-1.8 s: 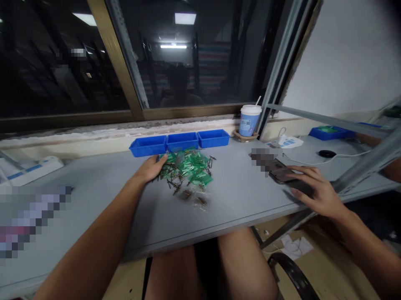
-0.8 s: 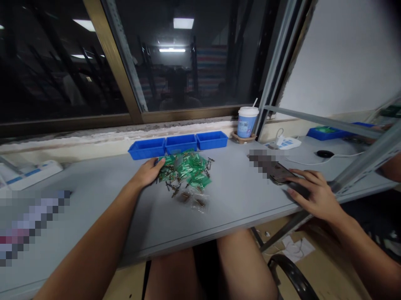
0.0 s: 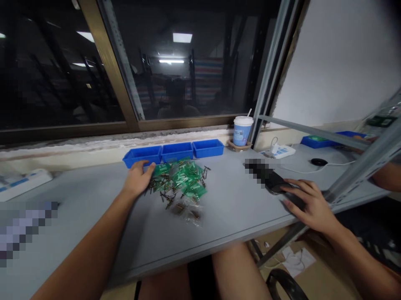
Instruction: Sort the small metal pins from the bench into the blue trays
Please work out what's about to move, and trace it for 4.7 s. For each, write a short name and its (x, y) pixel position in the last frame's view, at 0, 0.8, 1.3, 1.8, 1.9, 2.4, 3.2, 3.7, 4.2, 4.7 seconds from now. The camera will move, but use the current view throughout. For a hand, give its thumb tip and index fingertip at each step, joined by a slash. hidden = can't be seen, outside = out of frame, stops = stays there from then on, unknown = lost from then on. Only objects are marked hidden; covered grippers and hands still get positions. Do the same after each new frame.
left hand: (153, 164)/(151, 162) (148, 162)/(150, 168) (145, 162)/(148, 168) (146, 162)/(148, 168) (148, 163)/(149, 168) (173, 169)/(167, 165) (180, 166)/(173, 155) (176, 164)/(175, 161) (173, 163)/(173, 160) (176, 164)/(176, 162)
right hand: (285, 201)/(280, 190) (285, 201)/(280, 190) (287, 199)/(280, 188) (287, 195)/(281, 182) (287, 192)/(282, 177) (187, 169)/(190, 161) (192, 158)/(185, 157) (208, 172)/(202, 163) (291, 194)/(285, 183) (246, 174)/(245, 157)

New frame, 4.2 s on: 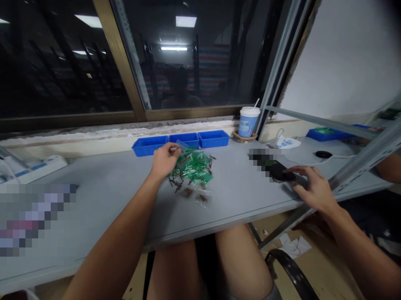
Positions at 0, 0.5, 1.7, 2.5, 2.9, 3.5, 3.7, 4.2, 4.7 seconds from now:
small clear bag of metal pins: (183, 148) (186, 150) (191, 149) (185, 147) (177, 138) hidden hidden hidden hidden
left hand: (180, 151)/(180, 148) (183, 152)/(183, 150) (189, 146)/(187, 147) (178, 148)/(179, 144) (175, 138)/(179, 134) (181, 139)/(182, 127) (174, 147)/(178, 139) (174, 155)/(178, 148) (187, 155)/(184, 142)
right hand: (292, 182)/(287, 172) (250, 162)/(250, 146) (192, 150)/(192, 141) (193, 152)/(190, 150) (198, 154)/(197, 151) (193, 156)/(195, 152) (198, 150)/(197, 147) (196, 151)/(191, 151) (197, 148)/(194, 145)

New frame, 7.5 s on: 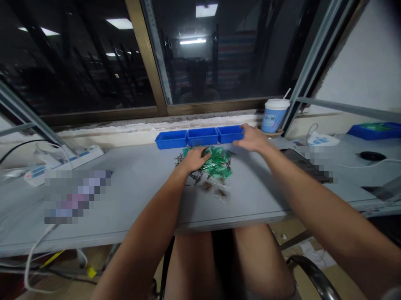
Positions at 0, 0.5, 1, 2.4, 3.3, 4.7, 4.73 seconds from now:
black smartphone: (306, 165) (308, 166) hidden (320, 167) stops
small bag of green parts: hidden hidden hidden (210, 148) (204, 141) hidden hidden
left hand: (210, 154)/(208, 147) (210, 154)/(209, 148) (210, 155)/(209, 148) (208, 149)/(204, 140) (201, 140)/(196, 136) (209, 154)/(208, 150) (209, 154)/(208, 148)
right hand: (234, 143)/(241, 129) (289, 160)/(300, 144) unknown

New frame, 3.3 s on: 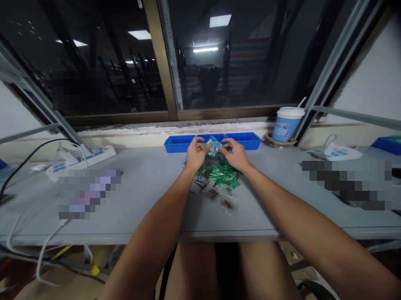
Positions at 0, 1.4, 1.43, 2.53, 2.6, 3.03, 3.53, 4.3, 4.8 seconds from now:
small bag of green parts: hidden (217, 157) (217, 157) (218, 149) (219, 149) (218, 149) (207, 141) hidden hidden
left hand: (210, 146)/(205, 142) (218, 161)/(217, 156) (217, 160)/(216, 154) (213, 152)/(216, 149) (213, 152)/(217, 149) (214, 149)/(213, 141) (202, 145)/(203, 141) (189, 143)/(184, 134) (217, 158)/(218, 148)
right hand: (219, 148)/(220, 143) (221, 156)/(222, 158) (220, 155)/(221, 157) (224, 151)/(222, 150) (224, 151)/(222, 150) (220, 151)/(221, 146) (225, 147)/(227, 143) (220, 160)/(223, 157) (223, 150)/(221, 153)

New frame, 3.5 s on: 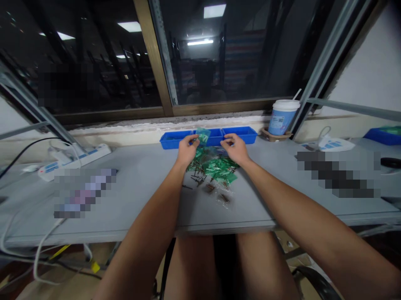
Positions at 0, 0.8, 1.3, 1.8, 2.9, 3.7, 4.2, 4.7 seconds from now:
left hand: (198, 140)/(199, 136) (184, 139)/(179, 130) (213, 153)/(214, 143) (211, 147)/(213, 146) (211, 144)/(214, 141) (209, 145)/(201, 132) (204, 150)/(207, 146) (208, 154)/(210, 150)
right hand: (220, 142)/(223, 138) (216, 155)/(219, 152) (219, 145)/(217, 148) (218, 146)/(217, 147) (218, 143)/(220, 135) (217, 154)/(217, 148) (217, 152)/(215, 148) (216, 153)/(211, 149)

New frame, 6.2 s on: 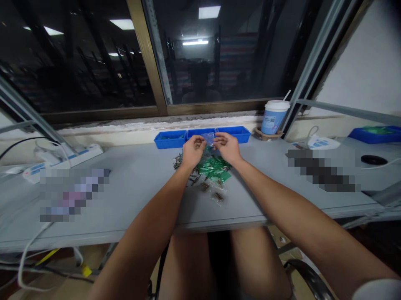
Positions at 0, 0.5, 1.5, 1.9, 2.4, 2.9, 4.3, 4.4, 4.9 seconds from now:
small clear bag of metal pins: (209, 142) (196, 133) hidden hidden hidden hidden hidden hidden hidden
small clear bag of metal pins: hidden hidden (207, 153) (209, 150) (211, 144) (207, 148) (197, 135) hidden hidden
left hand: (205, 142)/(204, 140) (201, 141)/(198, 133) (205, 155)/(205, 151) (208, 151)/(207, 148) (216, 149)/(215, 143) (208, 142)/(205, 143) (198, 141)/(194, 126) (194, 141)/(192, 127) (206, 154)/(207, 154)
right hand: (213, 143)/(213, 134) (214, 148)/(212, 141) (208, 157)/(210, 156) (209, 144)/(209, 150) (216, 133)/(206, 135) (212, 142)/(210, 141) (214, 150)/(214, 143) (213, 151)/(212, 145) (207, 157)/(208, 151)

